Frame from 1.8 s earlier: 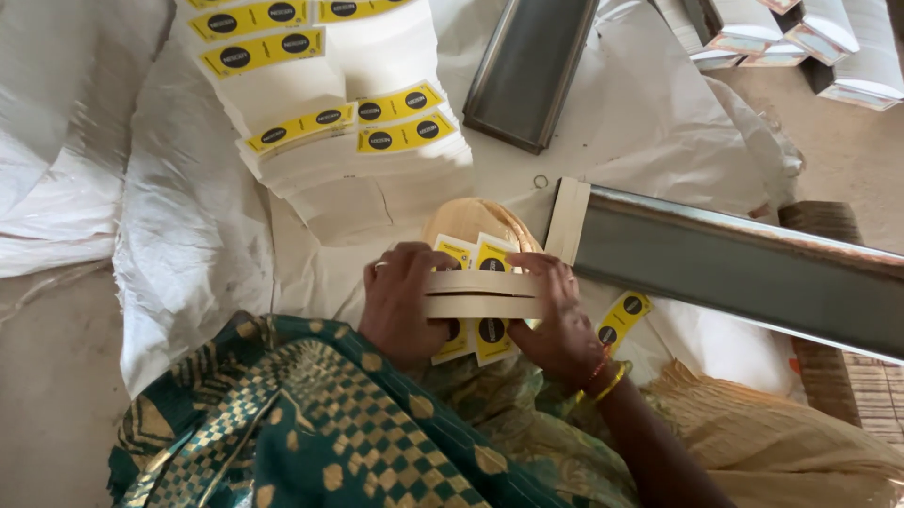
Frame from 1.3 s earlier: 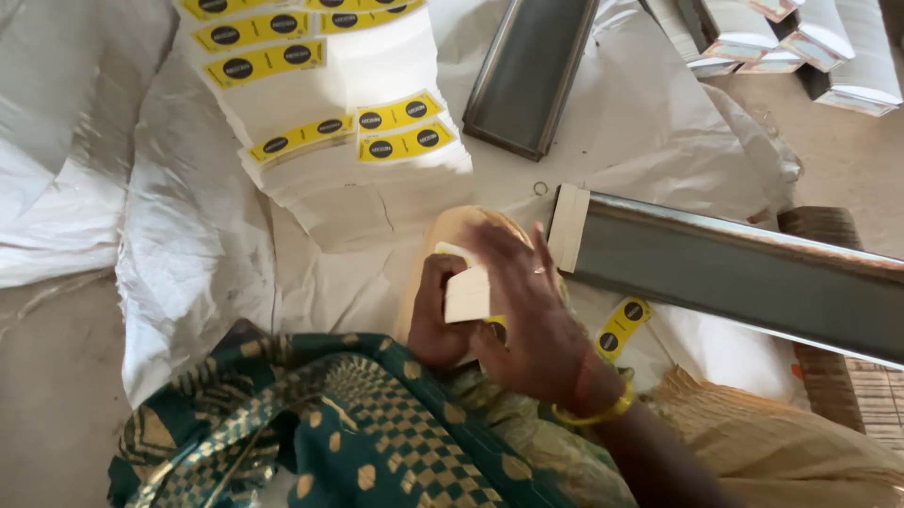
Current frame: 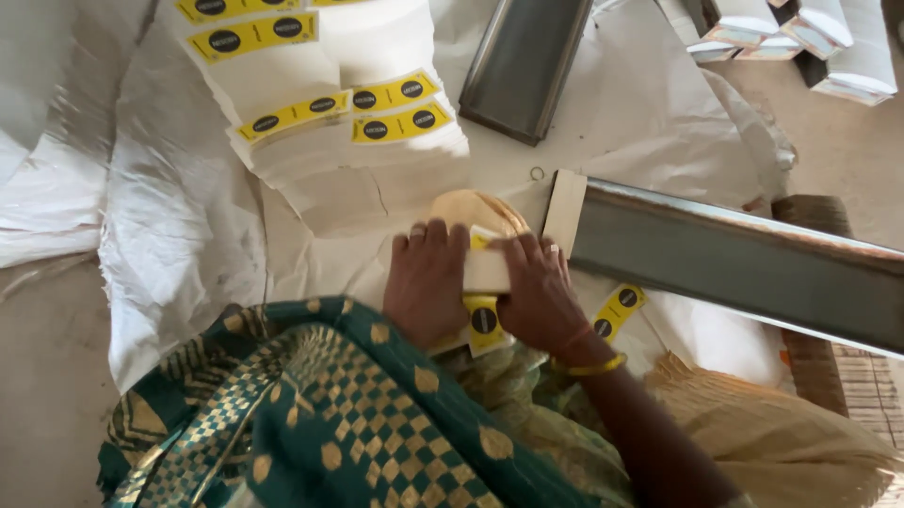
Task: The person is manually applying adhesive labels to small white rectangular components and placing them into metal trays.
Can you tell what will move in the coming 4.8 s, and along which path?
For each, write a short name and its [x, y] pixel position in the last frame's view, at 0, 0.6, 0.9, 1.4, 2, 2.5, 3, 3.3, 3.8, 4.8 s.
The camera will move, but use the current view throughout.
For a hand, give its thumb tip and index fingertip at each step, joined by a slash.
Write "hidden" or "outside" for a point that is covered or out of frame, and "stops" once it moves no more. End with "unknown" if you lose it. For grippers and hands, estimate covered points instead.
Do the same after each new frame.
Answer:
bundle of yellow Nescafe labels: [484, 271] [477, 275] [479, 276] [494, 278] [451, 264] [606, 202] [588, 204] stops
bundle of yellow Nescafe labels: [482, 319] [482, 319] [482, 319] [482, 319] [482, 319] [482, 319] [482, 319] [458, 218] [472, 206] [475, 283]
left hand: [458, 301]/[460, 249] [476, 299]/[457, 262] [481, 293]/[460, 263] [483, 304]/[470, 247] [424, 298]/[416, 243] [395, 271]/[387, 252] [399, 270]/[393, 255] [417, 262]/[416, 255] [480, 253]/[472, 232] [479, 321]/[473, 277]
right hand: [493, 286]/[493, 244] [539, 314]/[637, 207] [527, 312]/[585, 232] [519, 305]/[497, 244] [486, 300]/[488, 252] [599, 215]/[627, 220] [575, 213]/[603, 220] [565, 224]/[568, 236] [500, 266]/[500, 250] [524, 313]/[524, 260]

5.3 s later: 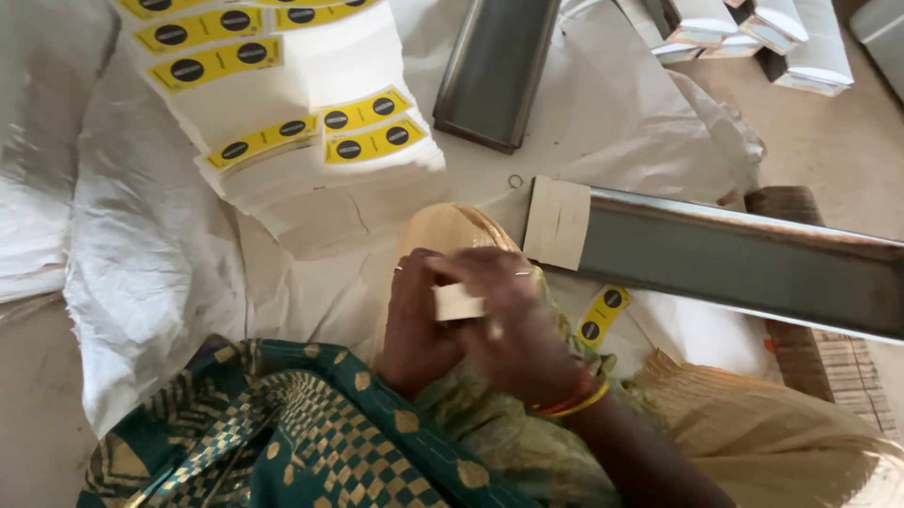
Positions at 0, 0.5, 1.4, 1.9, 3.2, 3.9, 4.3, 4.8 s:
bundle of yellow Nescafe labels: [458, 302] [466, 282] [464, 277] [605, 218] hidden hidden hidden hidden
left hand: [471, 306]/[459, 274] [457, 298]/[442, 277] [445, 287]/[451, 246] [490, 317]/[493, 300] [178, 83]/[113, 74] [306, 56]/[256, 23] [308, 55]/[258, 27] [309, 56]/[261, 28]
right hand: [477, 316]/[447, 266] [500, 315]/[532, 242] [468, 303]/[472, 269] [603, 228]/[619, 237] [427, 100]/[438, 96] [413, 98]/[430, 93] [419, 90]/[426, 99] [387, 82]/[397, 101]

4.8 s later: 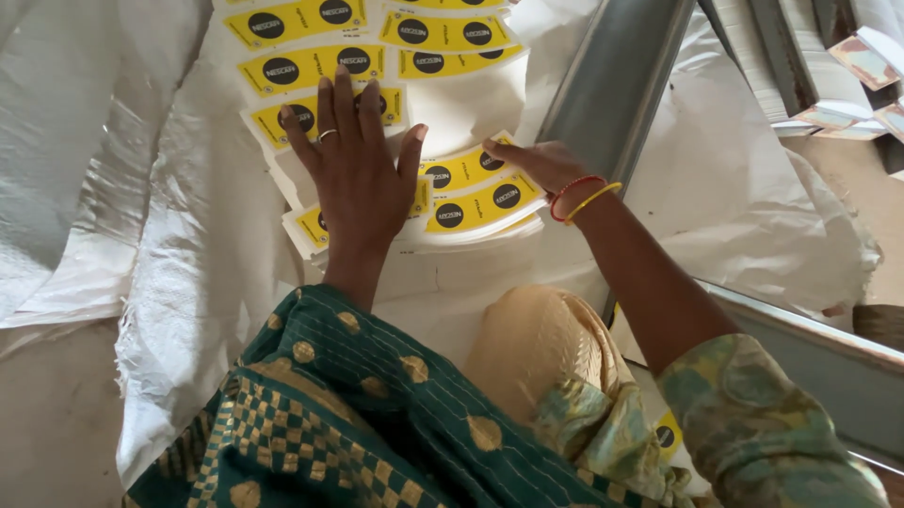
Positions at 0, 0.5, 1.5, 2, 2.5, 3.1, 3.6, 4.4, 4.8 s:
bundle of yellow Nescafe labels: [475, 189] [472, 187] [576, 324] [605, 346] [592, 383] [611, 454] [573, 415] [548, 456] [606, 471]
left hand: [418, 126]/[368, 86] [416, 127]/[372, 89] [561, 319]/[577, 304] [592, 368]/[572, 305] [564, 364]/[572, 339] [584, 487]/[603, 399] [537, 426]/[552, 382] [558, 449]/[539, 391] [566, 451]/[573, 417]
right hand: [489, 149]/[491, 164] [489, 156]/[487, 159] [615, 367]/[612, 343] [600, 377]/[673, 347] [628, 380]/[641, 341] [642, 464]/[691, 354] [592, 437]/[580, 392] outside/[642, 470] [614, 507]/[618, 424]

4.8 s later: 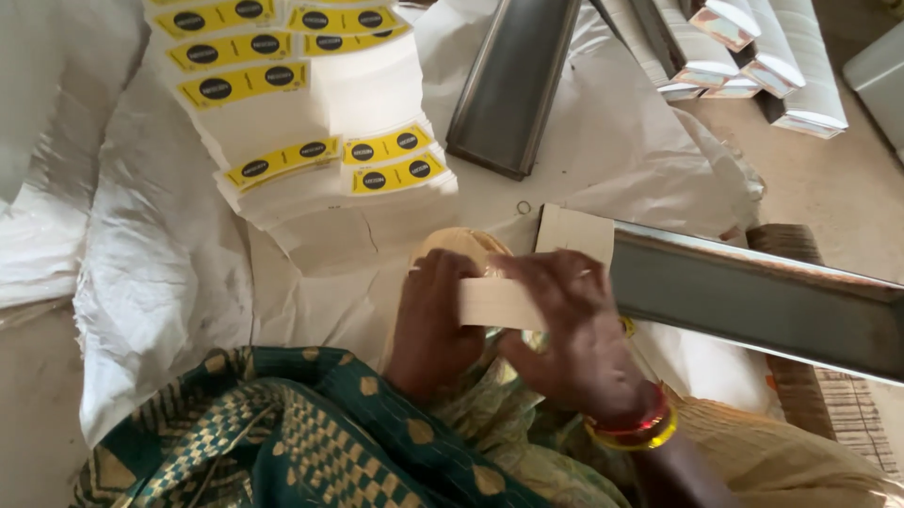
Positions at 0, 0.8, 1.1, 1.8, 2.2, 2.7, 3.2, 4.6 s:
bundle of yellow Nescafe labels: [494, 302] [485, 306] [488, 296] [554, 309] [635, 253] [613, 260] [619, 270] [619, 270]
bundle of yellow Nescafe labels: hidden hidden hidden hidden hidden [393, 161] [393, 161] [418, 159]
left hand: [479, 317]/[473, 279] [469, 319]/[473, 282] [467, 309]/[468, 278] [514, 321]/[537, 269] [485, 296]/[489, 278] [485, 299]/[487, 277] [246, 122]/[216, 82] [313, 95]/[243, 51]
right hand: [506, 331]/[494, 258] [476, 330]/[487, 280] [513, 314]/[487, 267] [554, 342]/[561, 290] [628, 265]/[652, 275] [608, 256]/[637, 262] [475, 174]/[479, 163] [432, 141]/[458, 132]

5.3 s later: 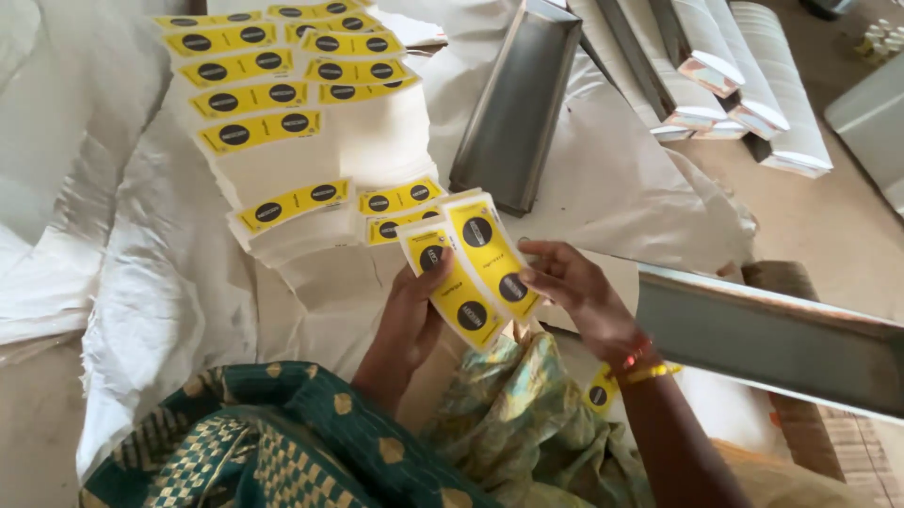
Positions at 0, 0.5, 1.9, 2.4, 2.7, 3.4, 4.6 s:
bundle of yellow Nescafe labels: [470, 270] [467, 282] [496, 327] [448, 345] [442, 345] [495, 336] [482, 326]
left hand: [442, 253]/[456, 242] [466, 285]/[459, 262] [482, 344]/[490, 268] [473, 374]/[449, 310] [471, 365]/[449, 313] [468, 354]/[472, 305] [462, 349]/[466, 308]
right hand: [524, 273]/[520, 251] [481, 304]/[518, 272] [500, 352]/[494, 295] [448, 382]/[446, 293] [451, 393]/[464, 317] [519, 367]/[502, 285] [484, 346]/[478, 296]

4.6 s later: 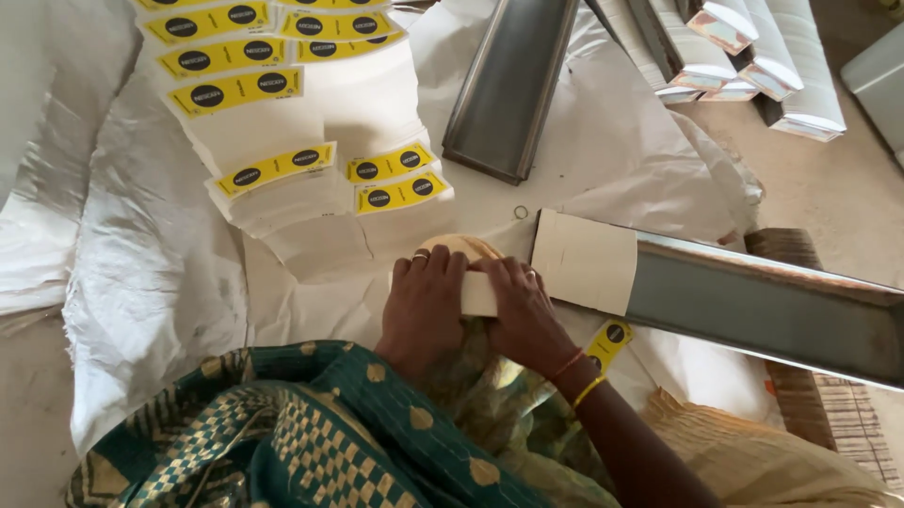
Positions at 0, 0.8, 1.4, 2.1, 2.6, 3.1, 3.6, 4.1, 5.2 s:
bundle of yellow Nescafe labels: [476, 294] [462, 296] [437, 305] [488, 295] [471, 292] [665, 270] [639, 269] [624, 268] [622, 239]
left hand: [457, 316]/[460, 275] [465, 327]/[444, 277] [454, 327]/[439, 279] [474, 324]/[476, 276] [448, 312]/[444, 268] [484, 324]/[482, 298] [483, 321]/[482, 295] [476, 314]/[475, 295] [307, 84]/[266, 48]
right hand: [479, 314]/[472, 263] [485, 346]/[541, 263] [429, 362]/[456, 266] [499, 323]/[484, 267] [495, 327]/[489, 276] [652, 280]/[685, 282] [622, 287]/[643, 281] [607, 256]/[625, 231] [411, 155]/[418, 165]

